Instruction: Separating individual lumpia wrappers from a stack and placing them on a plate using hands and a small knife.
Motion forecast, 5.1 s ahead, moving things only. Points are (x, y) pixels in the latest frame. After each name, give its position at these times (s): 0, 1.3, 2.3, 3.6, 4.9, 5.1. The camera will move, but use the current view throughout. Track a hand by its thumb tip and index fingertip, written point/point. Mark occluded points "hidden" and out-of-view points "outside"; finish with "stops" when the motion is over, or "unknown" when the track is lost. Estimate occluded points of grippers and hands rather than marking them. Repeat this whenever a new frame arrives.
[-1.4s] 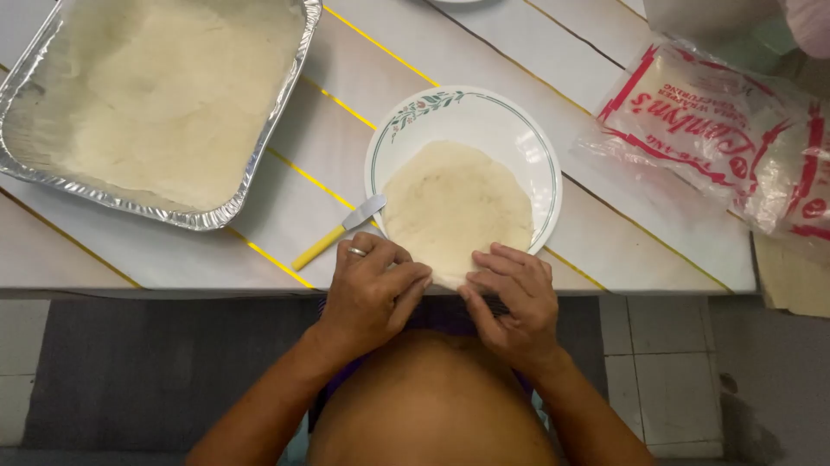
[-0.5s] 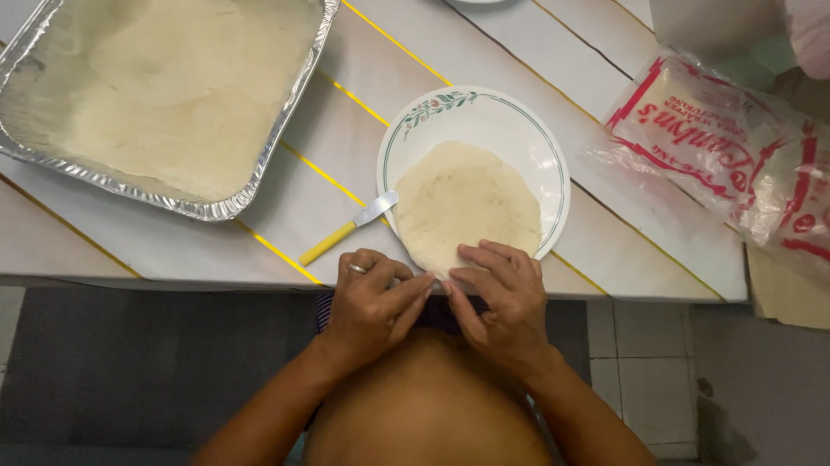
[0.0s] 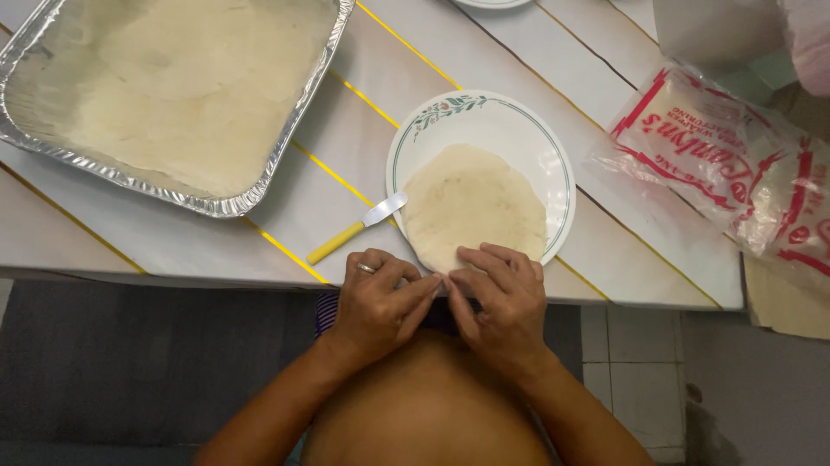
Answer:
left hand: (433, 286)/(440, 279) (447, 260)/(443, 256) (465, 268)/(463, 261) (470, 254)/(466, 255) (467, 249)/(464, 248) (466, 241)/(466, 242)
right hand: (449, 278)/(454, 276) (463, 288)/(486, 253) (489, 276)/(488, 274) (497, 270)/(498, 261) (504, 258)/(506, 241) (507, 267)/(511, 239)

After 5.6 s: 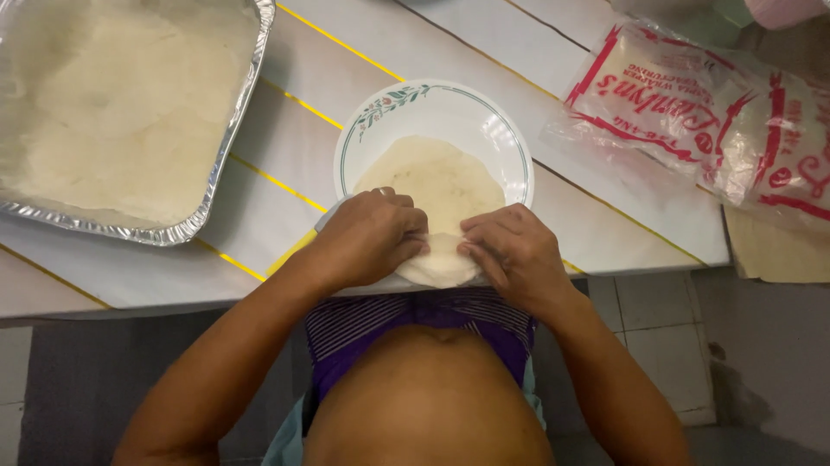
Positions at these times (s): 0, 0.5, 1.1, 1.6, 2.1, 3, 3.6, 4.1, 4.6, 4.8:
left hand: (415, 245)/(418, 239) (423, 240)/(423, 236) (423, 228)/(421, 230) (423, 226)/(423, 225) (416, 230)/(420, 224) (414, 260)/(414, 244) (436, 293)/(440, 271) (434, 293)/(434, 268) (431, 301)/(433, 273) (429, 302)/(431, 274)
right hand: (461, 241)/(464, 243) (466, 234)/(467, 234) (476, 255)/(470, 252) (469, 256)/(467, 255) (468, 267)/(466, 253) (468, 248)/(468, 249) (463, 248)/(464, 248) (450, 248)/(448, 235) (439, 258)/(439, 226) (434, 249)/(439, 245)

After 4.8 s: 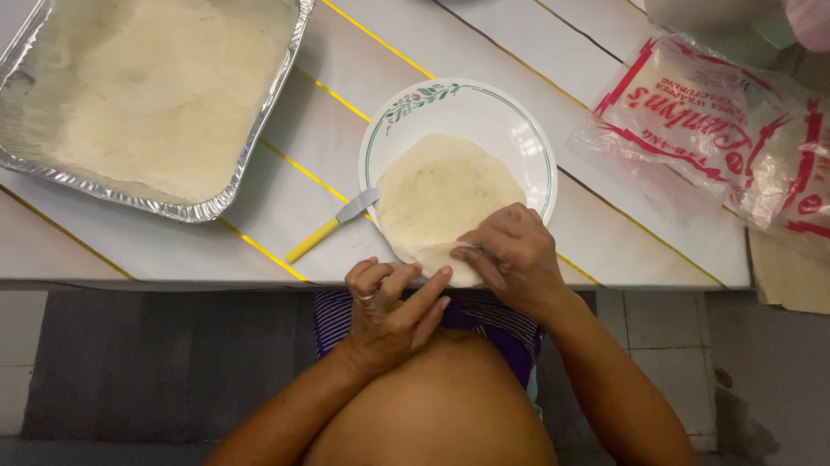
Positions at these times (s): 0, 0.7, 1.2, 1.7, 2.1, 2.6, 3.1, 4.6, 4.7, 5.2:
left hand: (446, 300)/(451, 272) (445, 296)/(452, 280) (445, 297)/(450, 279) (446, 299)/(448, 277) (453, 274)/(443, 235) (466, 246)/(458, 249) (461, 240)/(455, 239) (472, 236)/(461, 237) stops
right hand: (455, 248)/(460, 244) (448, 247)/(452, 243) (454, 236)/(452, 234) (449, 239)/(449, 240) (462, 260)/(468, 230) (488, 266)/(499, 233) (492, 245)/(495, 244) (503, 243)/(508, 241) (508, 243)/(511, 240) (517, 253)/(509, 245)

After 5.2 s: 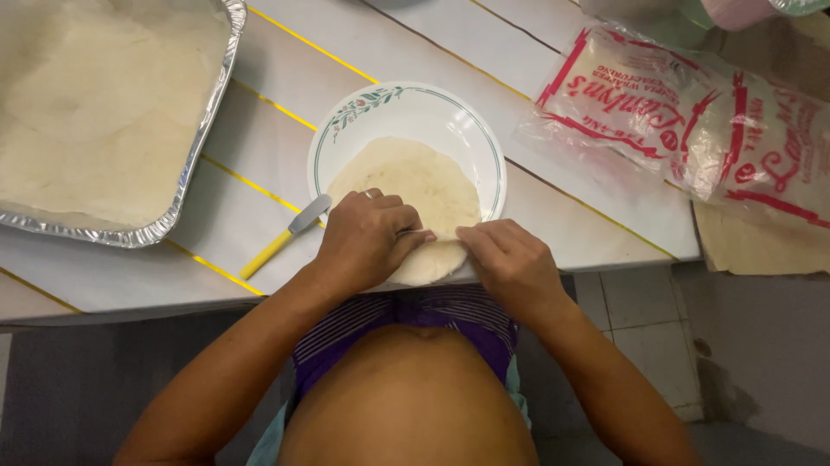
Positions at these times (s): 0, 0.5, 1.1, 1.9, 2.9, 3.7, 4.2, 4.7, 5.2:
thin round lumpia wrapper: (405, 193) (404, 194) (395, 193) (391, 197) (387, 198) stops
left hand: (424, 235)/(413, 235) (421, 226)/(411, 230) (363, 232)/(356, 183) (383, 264)/(341, 209) (360, 268)/(356, 260) (351, 279)/(358, 254) (361, 297)/(354, 256) stops
right hand: (467, 241)/(459, 234) (470, 221)/(465, 226) (402, 238)/(405, 231) (383, 235)/(384, 238) (377, 234)/(373, 236) (370, 237)/(374, 239) (373, 231)/(372, 237) (373, 234)/(373, 234) (402, 259)/(395, 215)

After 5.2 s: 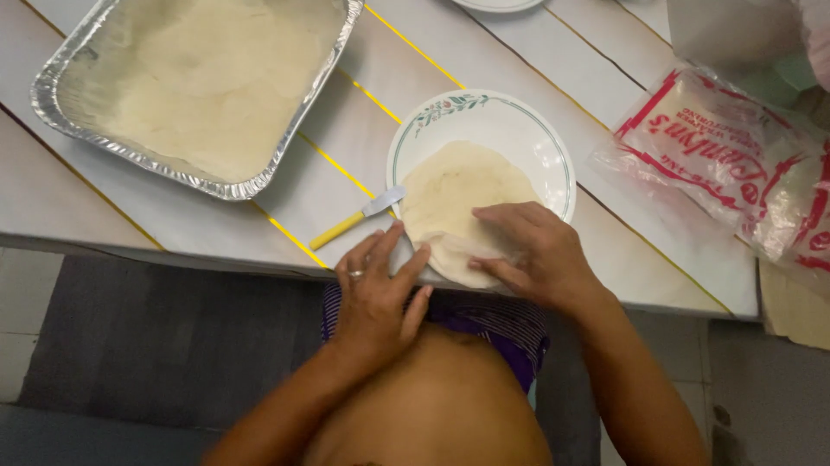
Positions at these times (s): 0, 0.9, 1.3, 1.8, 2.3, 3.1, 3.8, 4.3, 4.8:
thin round lumpia wrapper: (468, 203) (473, 198) (475, 196) stops
left hand: (428, 290)/(427, 250) (449, 233)/(453, 233) (468, 246)/(471, 224) (460, 238)/(468, 233) (458, 224)/(466, 213) (489, 230)/(487, 229) (486, 210)/(479, 209) (485, 213)/(479, 211) (508, 246)/(508, 225)
right hand: (473, 260)/(475, 217) (510, 236)/(506, 233) (511, 231)/(507, 231) (517, 243)/(510, 240) (520, 233)/(515, 230) (521, 259)/(532, 225) (524, 228)/(526, 226) (534, 243)/(530, 237) (576, 241)/(578, 221)

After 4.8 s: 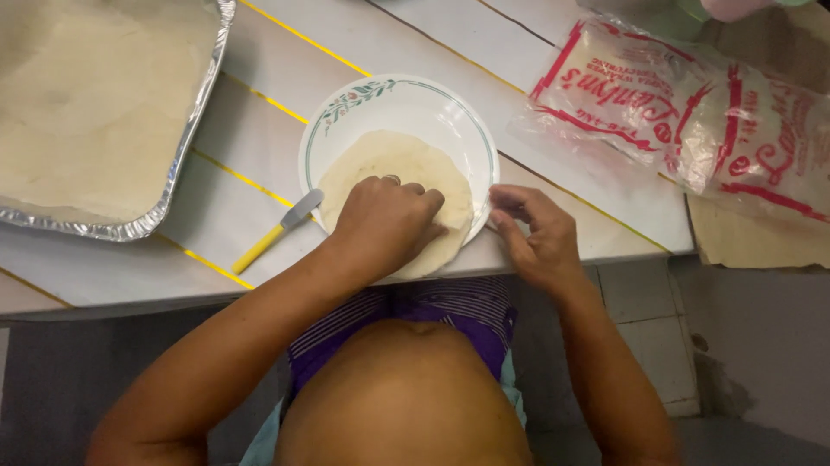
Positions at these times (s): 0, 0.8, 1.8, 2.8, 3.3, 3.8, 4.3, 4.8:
left hand: (433, 230)/(429, 208) (424, 210)/(428, 204) (390, 218)/(408, 202) (380, 219)/(394, 214) (367, 234)/(386, 216) (358, 218)/(372, 202) (358, 199)/(363, 188) (374, 225)/(368, 211)
right hand: (495, 213)/(494, 192) (467, 219)/(473, 200) (460, 210)/(454, 206) (471, 206)/(461, 204) (434, 215)/(423, 210) (429, 203)/(426, 195) (419, 213)/(415, 192) (406, 204)/(402, 196)

